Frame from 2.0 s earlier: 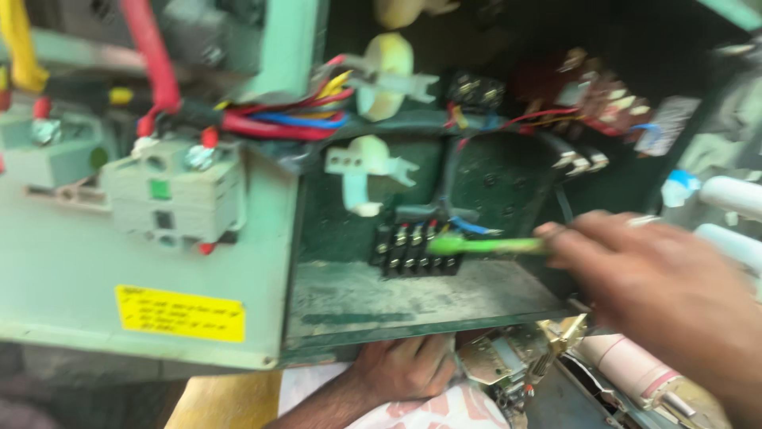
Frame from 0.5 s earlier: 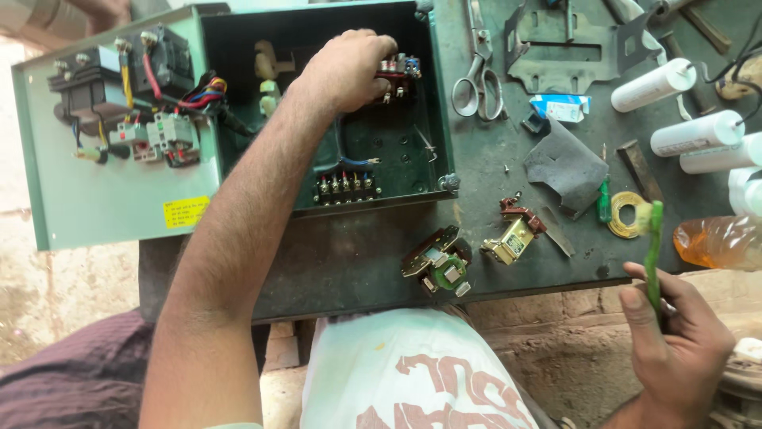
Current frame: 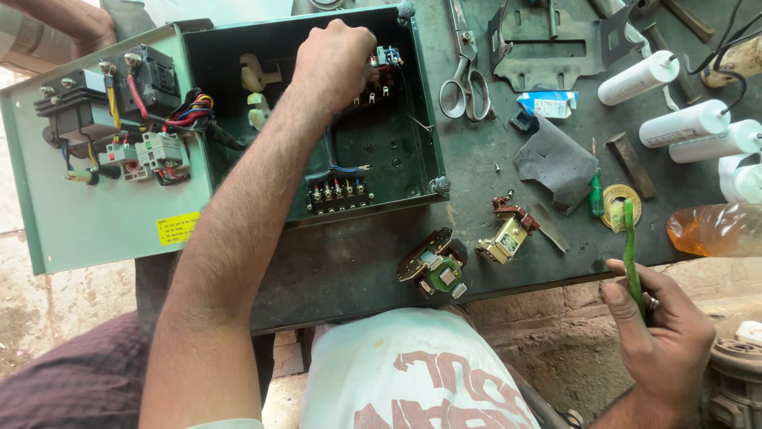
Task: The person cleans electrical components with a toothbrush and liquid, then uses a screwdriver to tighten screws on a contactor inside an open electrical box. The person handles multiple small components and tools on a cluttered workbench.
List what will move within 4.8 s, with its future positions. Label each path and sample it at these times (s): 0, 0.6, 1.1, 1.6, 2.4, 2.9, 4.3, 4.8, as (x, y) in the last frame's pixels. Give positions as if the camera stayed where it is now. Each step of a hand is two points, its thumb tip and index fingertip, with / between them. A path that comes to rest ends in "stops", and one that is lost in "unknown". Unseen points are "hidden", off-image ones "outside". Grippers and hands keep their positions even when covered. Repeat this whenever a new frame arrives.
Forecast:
green toothbrush: (630, 256) (624, 254) (627, 262) (574, 218) (532, 219) (532, 219) (532, 219) hidden
brown contactor with brass plate and green coil: (435, 265) (435, 265) (435, 265) (435, 265) (421, 267) (440, 247) (382, 142) (382, 152)
brown relay with red label and blue wire: (381, 58) (375, 64) (366, 79) stops
left hand: (372, 73)/(363, 56) (369, 69)/(349, 46) (431, 292)/(415, 246) (470, 340)/(430, 284) (484, 328)/(429, 296) (472, 323)/(429, 288) (342, 209)/(338, 204) (332, 213)/(327, 221)
right hand: (610, 289)/(619, 270) (603, 290)/(613, 265) (632, 301)/(628, 276) (589, 256)/(597, 246) (626, 260)/(642, 240) (533, 352)/(553, 288) (382, 147)/(382, 108) (383, 152)/(381, 116)

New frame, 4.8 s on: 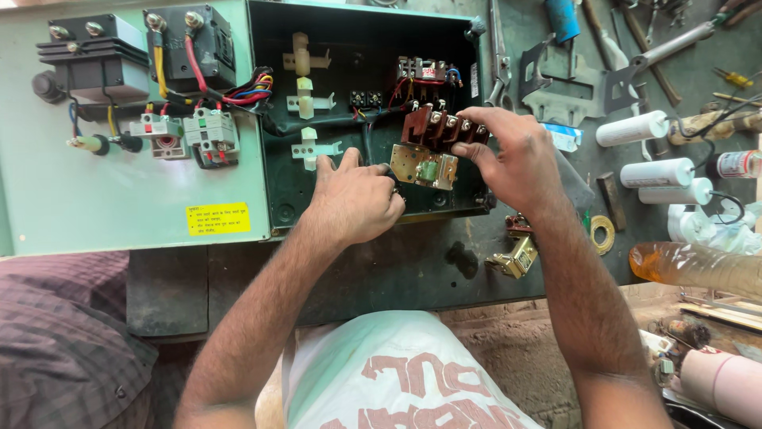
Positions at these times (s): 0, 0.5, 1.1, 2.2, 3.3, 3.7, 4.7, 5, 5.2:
brown contactor with brass plate and green coil: (433, 145) (435, 155) (427, 155) (421, 151) (424, 146) (431, 163) stops
left hand: (390, 198)/(376, 204) (394, 202)/(376, 206) (398, 203)/(379, 198) (395, 206)/(376, 199) (396, 207)/(377, 201) (403, 198)/(398, 180) (467, 290)/(477, 275) (458, 290)/(466, 278) (456, 288)/(463, 278)
right hand: (457, 148)/(463, 115) (450, 150)/(452, 118) (449, 143)/(443, 115) (446, 139)/(443, 103) (445, 133)/(449, 95) (545, 161)/(561, 138) (554, 245)/(553, 232) stops

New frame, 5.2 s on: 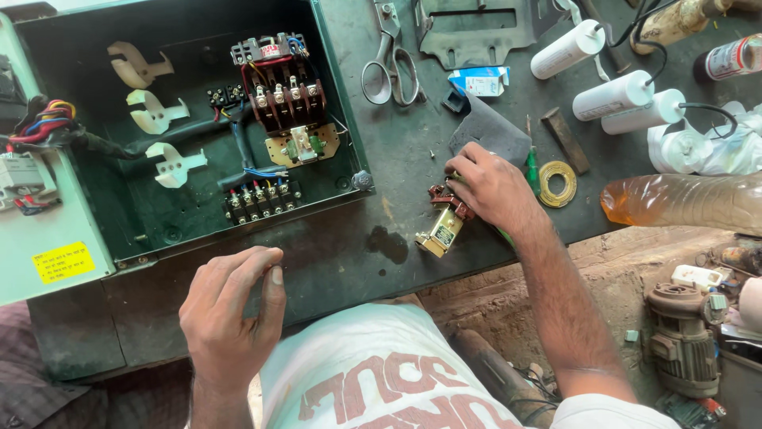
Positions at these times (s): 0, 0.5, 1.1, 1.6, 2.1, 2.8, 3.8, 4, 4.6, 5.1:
small metal screw: hidden hidden (366, 275) (323, 264) (315, 253) (299, 266) hidden hidden hidden hidden
left hand: (276, 266)/(273, 255) (290, 261)/(288, 250) (351, 279)/(362, 269) (317, 265)/(328, 262) (309, 256)/(320, 256) (293, 269)/(310, 265) (231, 253)/(228, 236) (216, 181)/(214, 173) (251, 149)/(245, 151) (254, 147)/(252, 151)
right hand: (451, 186)/(454, 172) (458, 202)/(461, 190) (374, 276)/(374, 264) (323, 275)/(322, 264) (309, 257)/(309, 250) (311, 273)/(287, 263) (303, 266)/(295, 239) (328, 239)/(325, 218) (364, 206)/(367, 192) (333, 195)/(349, 155)

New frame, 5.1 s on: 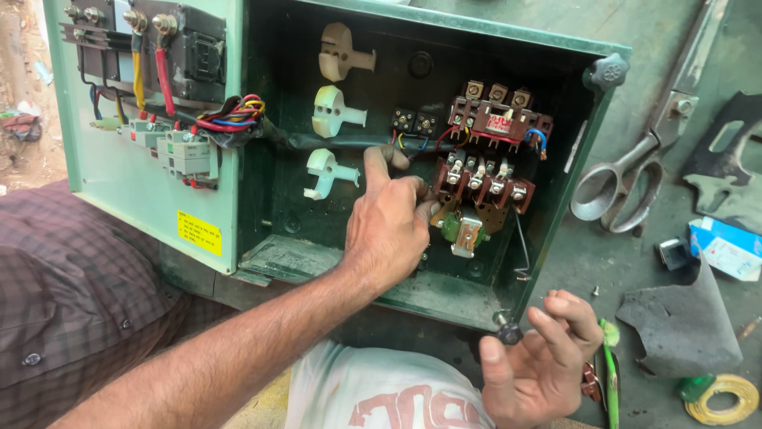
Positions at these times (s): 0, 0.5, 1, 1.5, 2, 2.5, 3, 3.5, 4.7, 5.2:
left hand: (431, 205)/(426, 203) (436, 196)/(425, 196) (438, 190)/(423, 190) (438, 190)/(422, 191) (439, 191)/(422, 185) (437, 188)/(420, 178) (434, 186)/(424, 177) (442, 182)/(418, 176) (434, 285)/(440, 259) (407, 279)/(412, 261)
right hand: (494, 339)/(544, 313) (450, 324)/(508, 278) (443, 324)/(502, 276) (442, 320)/(501, 273) (439, 320)/(499, 275) (440, 319)/(500, 276) (439, 319)/(499, 275) (448, 319)/(515, 276) (665, 418)/(695, 409) outside

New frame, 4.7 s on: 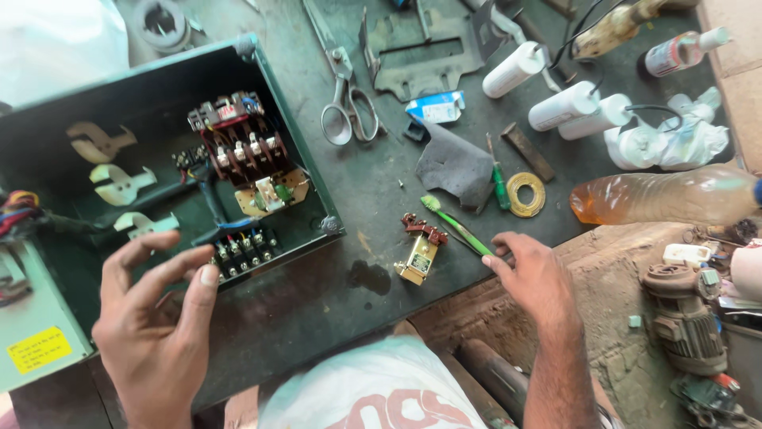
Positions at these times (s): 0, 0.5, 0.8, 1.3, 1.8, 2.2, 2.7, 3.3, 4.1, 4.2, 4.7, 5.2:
large green-handled screwdriver: hidden outside outside outside outside outside outside outside outside outside (3, 310) outside
left hand: (207, 269)/(199, 249) (211, 288)/(201, 272) (231, 290)/(219, 275) (238, 313)/(224, 296) (220, 419)/(207, 417) (202, 420)/(189, 414) (147, 349)/(122, 344) (131, 250)/(108, 230) (180, 256)/(170, 218) (211, 276)/(200, 254) (243, 321)/(236, 313) (243, 325)/(238, 315)
right hand: (485, 257)/(497, 239) (524, 275)/(539, 252) (532, 295)/(551, 275) (437, 177)/(440, 140) (244, 10)/outside outside (305, 61)/(278, 79) (221, 275)/(194, 181) (219, 243)/(206, 224) (213, 242)/(192, 228) (211, 238)/(185, 226) (209, 240)/(176, 230)

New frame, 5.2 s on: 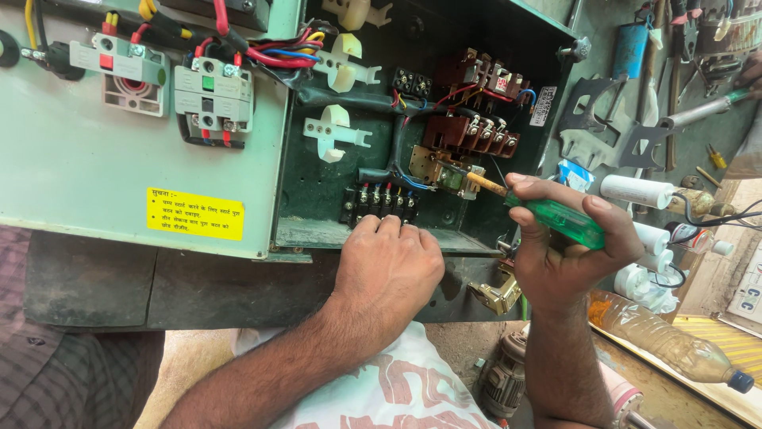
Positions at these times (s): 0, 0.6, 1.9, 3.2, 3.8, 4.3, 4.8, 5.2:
brown contactor with brass plate and green coil: (460, 151) (460, 151) (460, 151) (460, 151) (469, 142) stops
large green-handled screwdriver: (522, 200) (524, 199) (520, 191) (571, 230) (656, 257) (659, 227) (657, 220) (682, 231)
left hand: (408, 266)/(404, 254) (408, 267)/(406, 254) (412, 262)/(409, 251) (457, 139)/(466, 111) (449, 140)/(443, 112) (450, 142)/(437, 124) (441, 140)/(437, 122) (438, 138)/(436, 123)
right hand: (520, 204)/(590, 205) (522, 201)/(595, 199) (506, 202)/(581, 198) (499, 177)/(568, 153) (501, 176)/(565, 155) (502, 176)/(566, 154) (494, 180)/(563, 158) (495, 175)/(564, 146)

